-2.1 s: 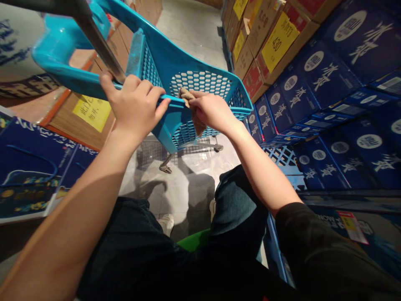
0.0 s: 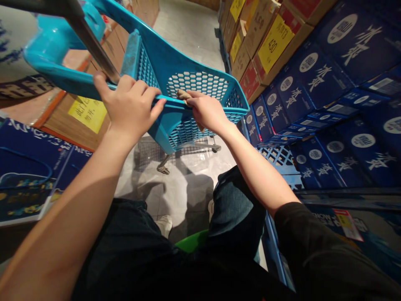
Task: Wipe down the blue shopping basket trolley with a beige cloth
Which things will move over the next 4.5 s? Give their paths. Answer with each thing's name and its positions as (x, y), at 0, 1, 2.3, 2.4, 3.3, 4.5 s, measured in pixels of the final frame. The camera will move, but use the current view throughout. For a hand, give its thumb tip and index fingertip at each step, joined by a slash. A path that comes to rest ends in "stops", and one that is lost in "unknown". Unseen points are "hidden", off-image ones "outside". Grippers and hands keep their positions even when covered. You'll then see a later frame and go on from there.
beige cloth: (189, 102) (192, 104) (209, 110) (210, 111) (195, 105) (188, 105)

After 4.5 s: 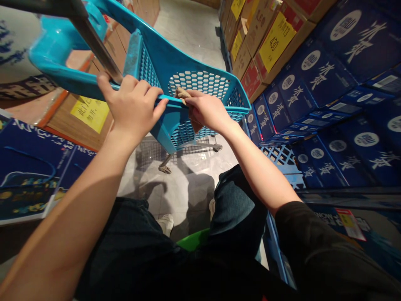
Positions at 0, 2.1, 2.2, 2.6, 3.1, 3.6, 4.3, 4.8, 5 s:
blue shopping basket trolley: (170, 94) (173, 95) (171, 94) (173, 94) (173, 94) (176, 94) (176, 94) (180, 94) (182, 96)
beige cloth: (189, 104) (210, 110) (209, 110) (205, 108) (213, 108) (193, 101) (192, 101) (173, 97) (164, 94)
left hand: (165, 104)/(174, 89) (171, 108)/(169, 92) (171, 109)/(170, 92) (167, 107)/(168, 90) (158, 105)/(158, 97) (166, 114)/(173, 109) (147, 107)/(151, 98) (154, 111)/(155, 97) (156, 112)/(157, 98)
right hand: (195, 107)/(185, 107) (209, 108)/(207, 109) unknown

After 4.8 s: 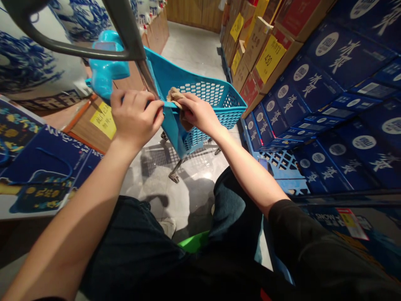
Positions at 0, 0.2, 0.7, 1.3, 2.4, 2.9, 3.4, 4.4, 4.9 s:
left hand: (163, 116)/(165, 105) (165, 116)/(166, 105) (167, 112)/(169, 106) (166, 114)/(171, 108) (168, 117)/(175, 110) (168, 118)/(175, 110) (168, 119)/(175, 112) (169, 119)/(175, 113) (170, 120)/(176, 116)

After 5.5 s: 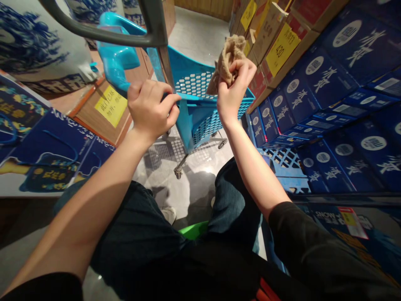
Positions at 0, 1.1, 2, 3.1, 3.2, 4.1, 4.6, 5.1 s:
beige cloth: (227, 63) (212, 100) (197, 97) (197, 99) (209, 100) (199, 102) (202, 102) (209, 103)
right hand: (220, 82)/(218, 70) (206, 99)/(204, 99) (192, 102)/(192, 100) (193, 105)/(192, 98) (200, 104)/(200, 99) (194, 104)/(192, 102) (196, 105)/(197, 104) (202, 105)/(205, 105)

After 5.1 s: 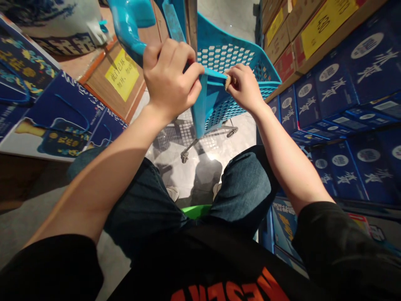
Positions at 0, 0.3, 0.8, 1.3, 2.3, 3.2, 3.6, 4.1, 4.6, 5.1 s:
blue shopping basket trolley: (210, 74) (210, 73) (206, 72) (205, 73) (196, 76) (195, 75) (194, 74) (193, 74) (196, 76) (193, 72)
beige cloth: (229, 82) (236, 83) (225, 84) (224, 85) (240, 88) (261, 92) (247, 93) (246, 92) stops
left hand: (201, 76)/(201, 78) (198, 81)/(204, 76) (214, 103)/(226, 87) (224, 91)/(227, 80) (214, 94)/(219, 83) (211, 96)/(216, 83) (214, 95)/(215, 85) (212, 95)/(218, 83) (214, 98)/(222, 83) (189, 91)/(202, 80)
right hand: (220, 83)/(223, 83) (227, 82)/(229, 85) (218, 85)/(220, 89) (217, 87)/(219, 91) (233, 88)/(234, 92) (255, 93)/(253, 93) (247, 93)/(245, 94) (242, 93)/(241, 94) (238, 90)/(237, 94) (240, 94)/(240, 96)

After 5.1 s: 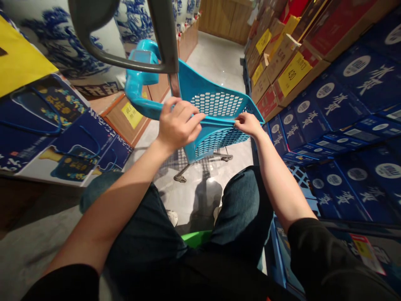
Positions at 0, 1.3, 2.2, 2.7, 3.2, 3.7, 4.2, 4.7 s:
blue shopping basket trolley: (197, 112) (213, 116) (210, 97) (204, 98) stops
beige cloth: (237, 123) (208, 98) (205, 74) (192, 83) (210, 21) (203, 44) (202, 70) (195, 91)
left hand: (194, 124)/(204, 116) (183, 111)/(184, 118) (164, 79)/(173, 80) (148, 1)/(154, 4) (153, 2)/(161, 3) (157, 0)/(164, 2) outside/(161, 2) outside/(163, 3)
right hand: (234, 123)/(235, 125) (208, 92)/(200, 86) (209, 77)/(200, 68) (190, 78)/(183, 74) (200, 49)/(188, 50) (198, 77)/(183, 46) (192, 104)/(179, 104) (186, 112)/(185, 102)

